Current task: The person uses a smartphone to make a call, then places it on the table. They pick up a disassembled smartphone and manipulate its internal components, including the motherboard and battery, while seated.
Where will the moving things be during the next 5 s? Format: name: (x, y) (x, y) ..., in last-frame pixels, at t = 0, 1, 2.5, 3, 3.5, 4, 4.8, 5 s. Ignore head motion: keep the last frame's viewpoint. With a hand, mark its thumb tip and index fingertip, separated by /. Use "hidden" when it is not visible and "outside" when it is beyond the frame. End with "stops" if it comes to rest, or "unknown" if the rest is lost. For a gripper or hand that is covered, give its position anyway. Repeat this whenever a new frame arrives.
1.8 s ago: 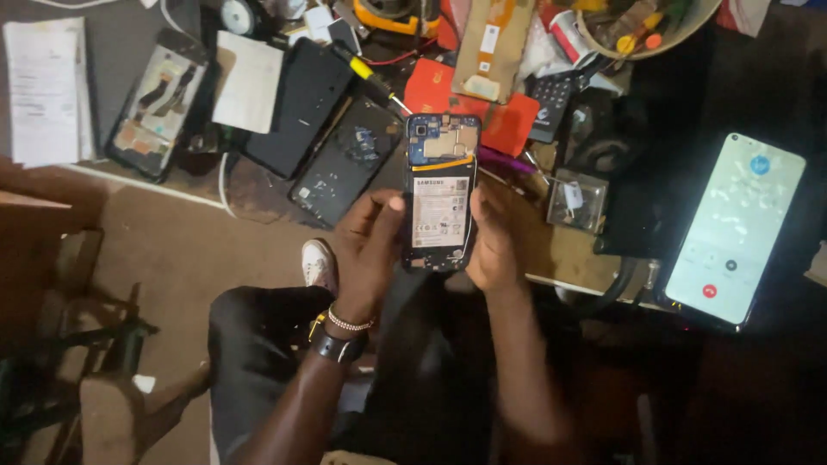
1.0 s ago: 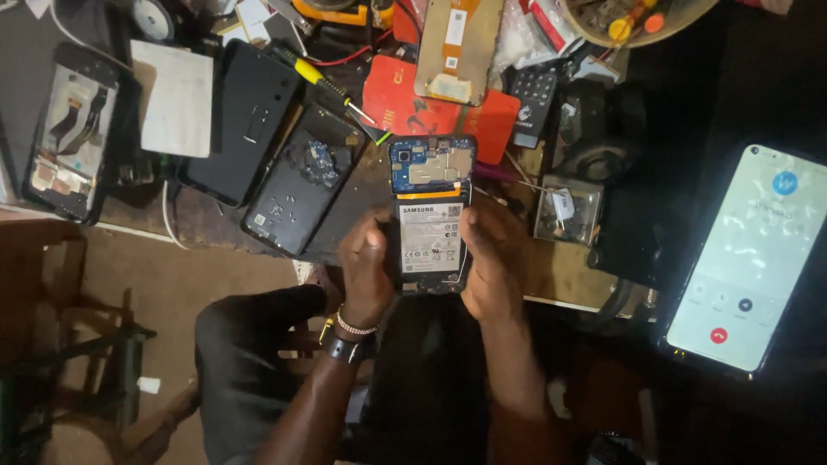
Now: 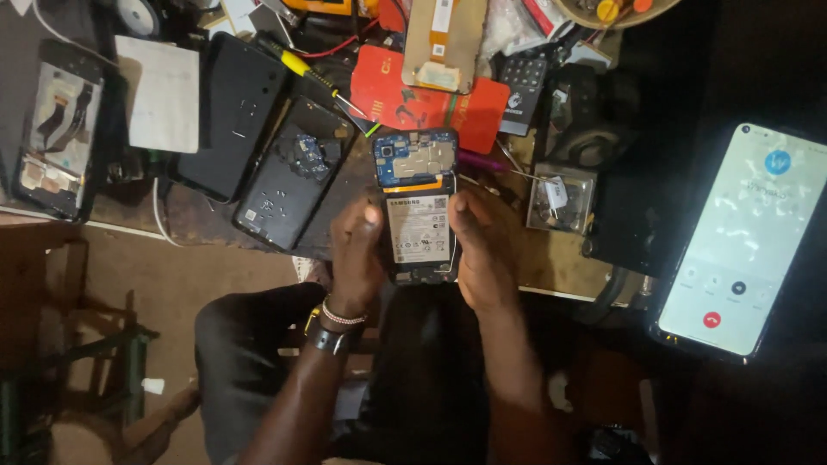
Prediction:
left hand: (367, 214)/(383, 224) (400, 189)/(401, 197) (406, 197)/(404, 196) (404, 197)/(404, 193) (407, 193)/(405, 199) (413, 203)/(408, 201) stops
right hand: (442, 197)/(450, 224) (424, 203)/(402, 212) (425, 188)/(409, 205) (430, 194)/(411, 210) (433, 194)/(411, 205) (430, 192)/(428, 220) (430, 200)/(427, 209) (427, 201)/(422, 212)

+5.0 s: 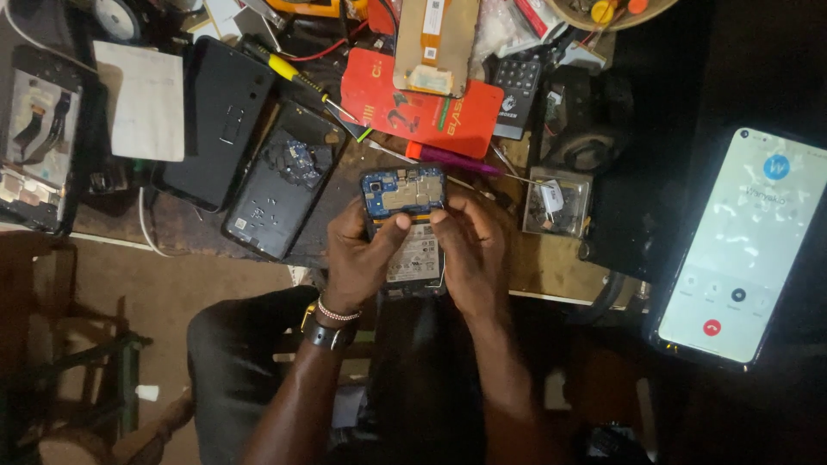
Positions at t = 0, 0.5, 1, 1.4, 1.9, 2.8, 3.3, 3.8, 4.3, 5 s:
right hand: (423, 210)/(417, 221) (432, 212)/(426, 222) (430, 220)/(424, 225) (428, 218)/(425, 225) (431, 217)/(423, 230) (431, 212)/(425, 220) (436, 219)/(441, 233) (431, 219)/(431, 229) (441, 221)/(445, 222) (433, 220)/(436, 227)

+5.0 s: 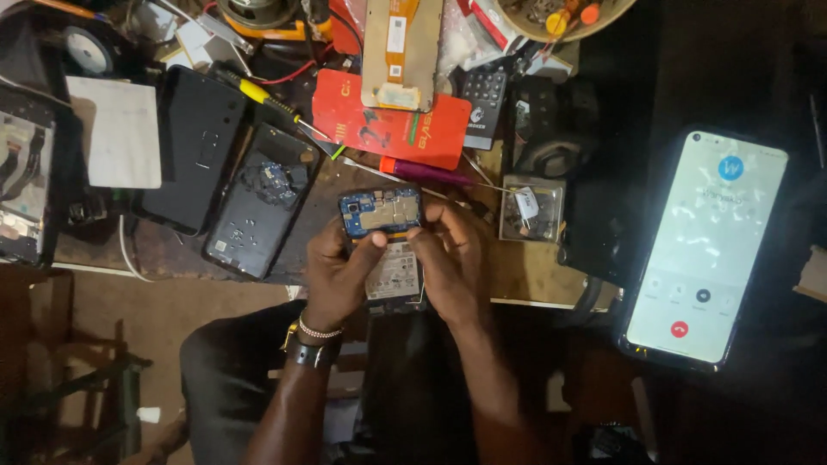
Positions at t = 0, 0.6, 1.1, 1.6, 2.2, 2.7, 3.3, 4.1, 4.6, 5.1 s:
right hand: (406, 232)/(410, 239) (413, 226)/(415, 238) (409, 232)/(415, 240) (406, 233)/(410, 241) (403, 230)/(405, 221) (400, 228)/(406, 215) (395, 223)/(398, 215) (395, 222)/(397, 214) (401, 220)/(393, 210) (398, 219)/(395, 201)

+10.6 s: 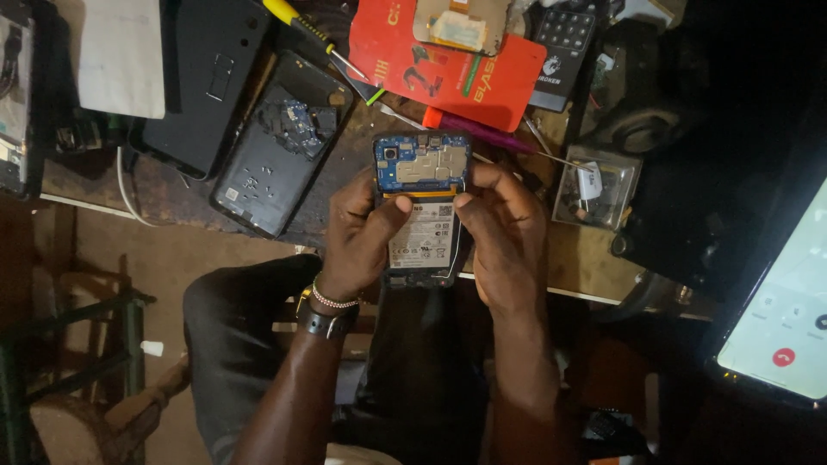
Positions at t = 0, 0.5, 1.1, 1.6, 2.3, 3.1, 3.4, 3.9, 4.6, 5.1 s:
opened Samsung phone with blue motherboard and exposed battery: (423, 211) (423, 209) (421, 210) (420, 211) (419, 212) (419, 212) (423, 213) (433, 224) stops
left hand: (409, 195)/(421, 177) (408, 192)/(420, 180) (410, 196)/(421, 175) (412, 192)/(424, 177) (412, 195)/(424, 179) (410, 196)/(424, 184) (416, 203)/(426, 186) (430, 222)/(436, 215) (424, 216)/(435, 203) (423, 217)/(433, 202)
right hand: (448, 196)/(440, 176) (452, 193)/(444, 173) (451, 191)/(446, 172) (447, 186)/(442, 173) (444, 185)/(436, 172) (446, 191)/(439, 176) (449, 193)/(444, 187) (457, 201)/(466, 207) stops

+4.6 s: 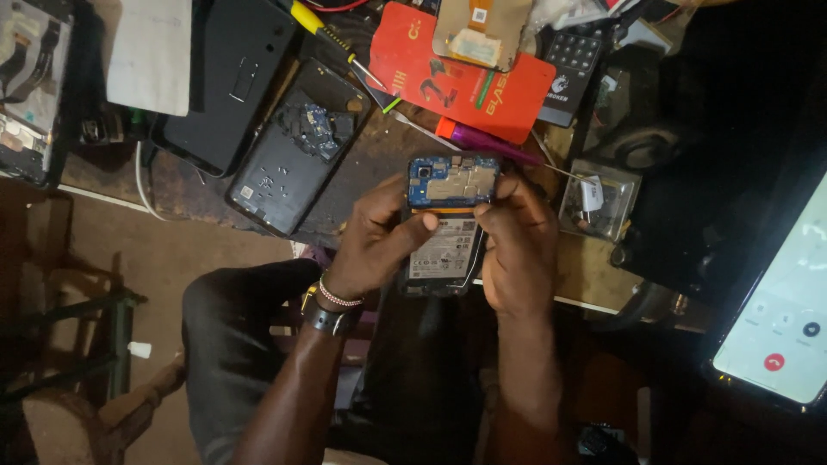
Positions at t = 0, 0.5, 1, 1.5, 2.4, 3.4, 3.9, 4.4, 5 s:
left hand: (439, 218)/(448, 207) (437, 219)/(446, 205) (435, 207)/(446, 195) (438, 208)/(445, 199) (435, 213)/(443, 197) (432, 198)/(434, 197) (431, 201)/(438, 192) (431, 201)/(435, 192) (432, 199)/(426, 218)
right hand: (469, 207)/(478, 207) (470, 208)/(482, 211) (485, 198)/(504, 190) (480, 208)/(480, 197) (477, 198)/(499, 170) (748, 440)/(778, 451) (728, 389)/(805, 406) (748, 387)/outside (505, 234)/(525, 210)

